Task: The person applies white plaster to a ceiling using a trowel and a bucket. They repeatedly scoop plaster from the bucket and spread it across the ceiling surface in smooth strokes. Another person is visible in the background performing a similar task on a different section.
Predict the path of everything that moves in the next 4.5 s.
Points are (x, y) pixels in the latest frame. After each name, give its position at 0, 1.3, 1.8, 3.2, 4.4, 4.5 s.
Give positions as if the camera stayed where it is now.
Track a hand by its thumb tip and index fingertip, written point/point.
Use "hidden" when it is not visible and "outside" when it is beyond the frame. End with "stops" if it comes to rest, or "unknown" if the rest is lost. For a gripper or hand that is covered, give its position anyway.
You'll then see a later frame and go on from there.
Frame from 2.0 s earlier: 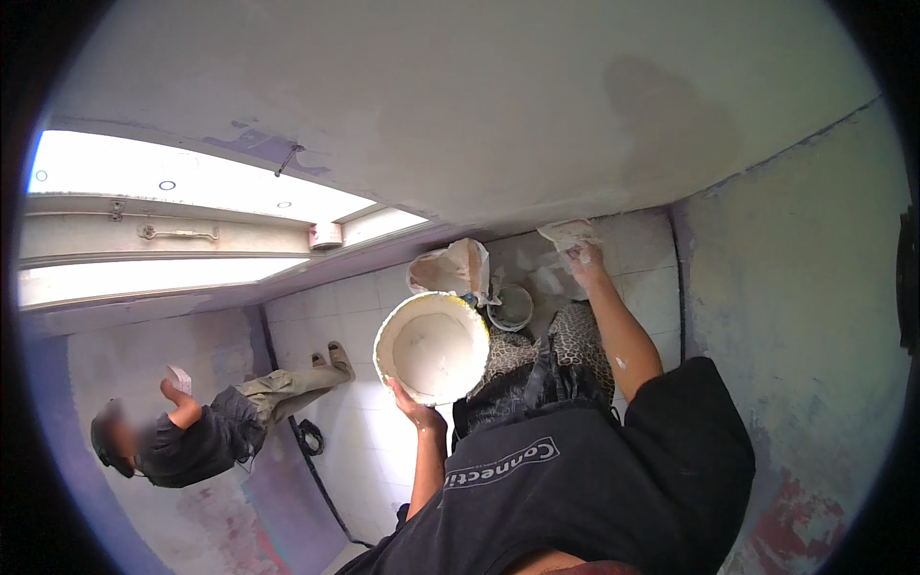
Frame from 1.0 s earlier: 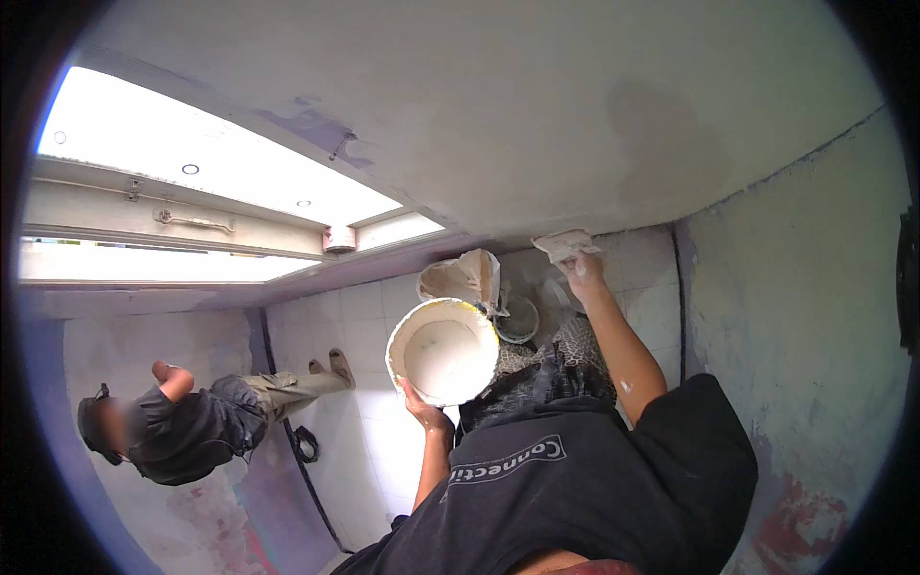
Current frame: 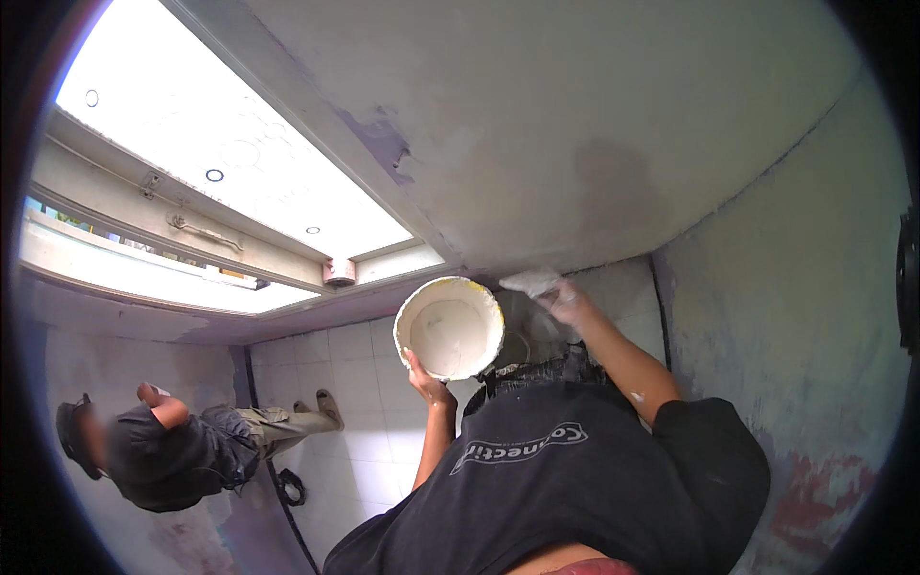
plaster bucket with yellow rim: (448, 329) (572, 276) (587, 264) (622, 256) (537, 309) (521, 326)
plaster-covered red trowel: (532, 283) (585, 252) (610, 302) (637, 270) (666, 267) (668, 273)
left hand: (405, 354)/(420, 343) (518, 276)/(520, 267) (536, 265)/(531, 257) (601, 267)/(574, 255) (523, 325)/(523, 322) (513, 344)/(517, 335)
right hand: (548, 273)/(540, 270) (602, 285)/(593, 260) (629, 310)/(616, 295) (651, 271)/(643, 265) (674, 280)/(669, 270) (673, 285)/(670, 275)

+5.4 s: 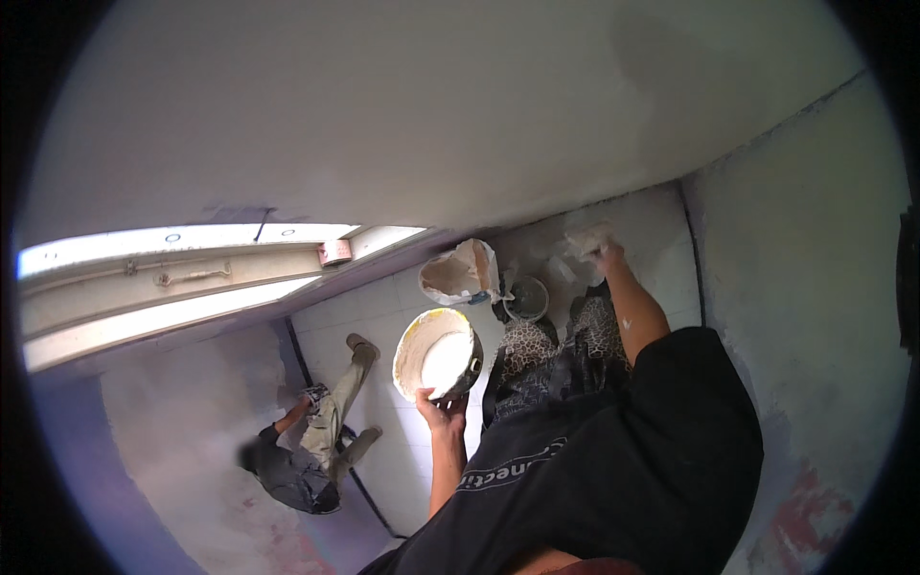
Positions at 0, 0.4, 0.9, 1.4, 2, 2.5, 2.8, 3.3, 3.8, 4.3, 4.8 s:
plaster bucket with yellow rim: (438, 356) (442, 359) (452, 340) (454, 337) (457, 340) (451, 338) (448, 344) (445, 357) (453, 301) (521, 271) (496, 239)
plaster-covered red trowel: (589, 239) (614, 178) (596, 230) (625, 182) (576, 234) (630, 192) (590, 227) (566, 193) (593, 218) (510, 242) (506, 277)
left hand: (429, 388)/(439, 375) (430, 392)/(439, 384) (434, 378)/(439, 366) (436, 374)/(442, 361) (435, 376)/(439, 363) (430, 376)/(435, 362) (429, 382)/(433, 369) (429, 392)/(433, 378) (421, 342)/(427, 334) (454, 279)/(465, 253) (415, 252)/(437, 225)
right hand: (588, 245)/(593, 235) (617, 180)/(617, 175) (600, 233)/(602, 226) (635, 206)/(636, 194) (580, 243)/(580, 237) (631, 227)/(636, 206) (611, 243)/(605, 231) (568, 200)/(573, 194) (619, 237)/(615, 222) (530, 283)/(521, 251) (533, 304)/(505, 290)

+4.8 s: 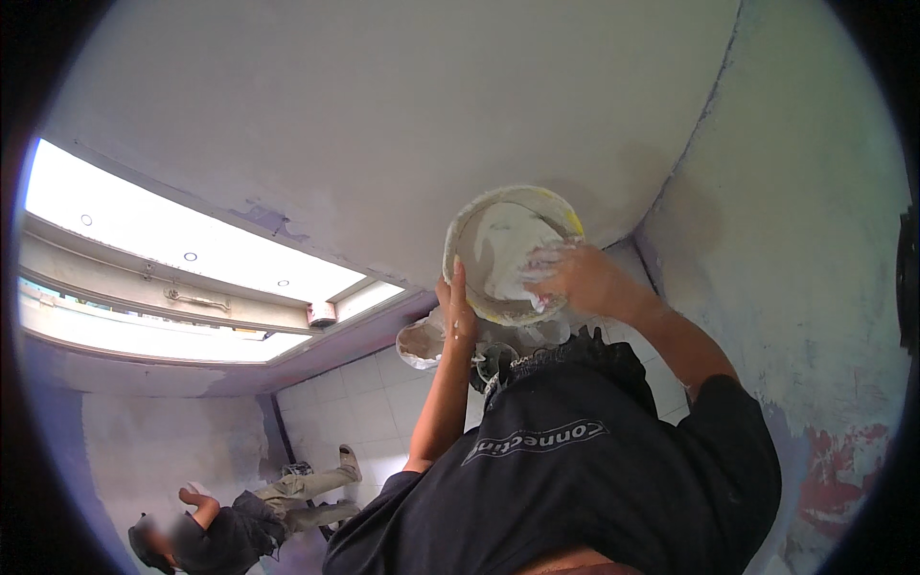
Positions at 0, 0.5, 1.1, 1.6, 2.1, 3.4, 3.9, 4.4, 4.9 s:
plaster bucket with yellow rim: (513, 254) (528, 255) (526, 257) (460, 344) (452, 360) (463, 351) (467, 343) (459, 360) (510, 264)
plaster-covered red trowel: (529, 273) (525, 284) (541, 256) (617, 244) (580, 254) (565, 221) (601, 207) (552, 220) (582, 203)
left hand: (458, 263)/(463, 252) (484, 264)/(481, 250) (483, 277)/(477, 264) (429, 366)/(444, 361) (426, 388)/(437, 380) (432, 370)/(431, 368) (436, 362)/(435, 360) (430, 380)/(433, 379) (464, 285)/(468, 279)
right hand: (550, 289)/(529, 284) (549, 294)/(530, 270) (567, 254)/(554, 245) (634, 251)/(630, 242) (587, 259)/(586, 251) (564, 233)/(565, 229) (611, 221)/(611, 213) (558, 232)/(560, 223) (606, 216)/(599, 199)

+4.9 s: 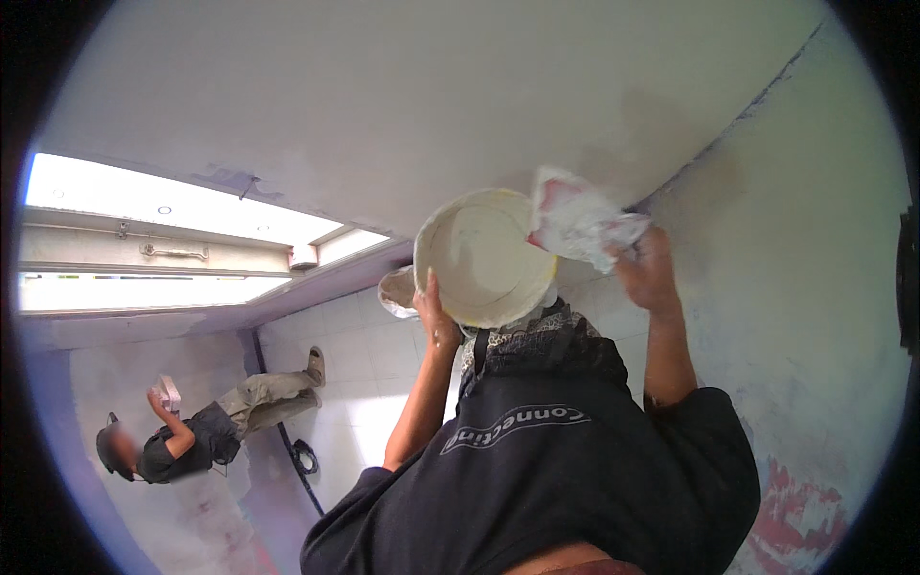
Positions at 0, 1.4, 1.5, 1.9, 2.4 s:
plaster bucket with yellow rim: (486, 259) (524, 237) stops
plaster-covered red trowel: (579, 220) (519, 285) (516, 275) (518, 258) (512, 287)
left hand: (429, 278)/(438, 266) (461, 249)/(470, 231) (462, 250)/(471, 233) stops
right hand: (603, 244)/(601, 220) (538, 294)/(526, 269) (545, 285)/(534, 262) (541, 276)/(533, 252) (535, 295)/(522, 278)

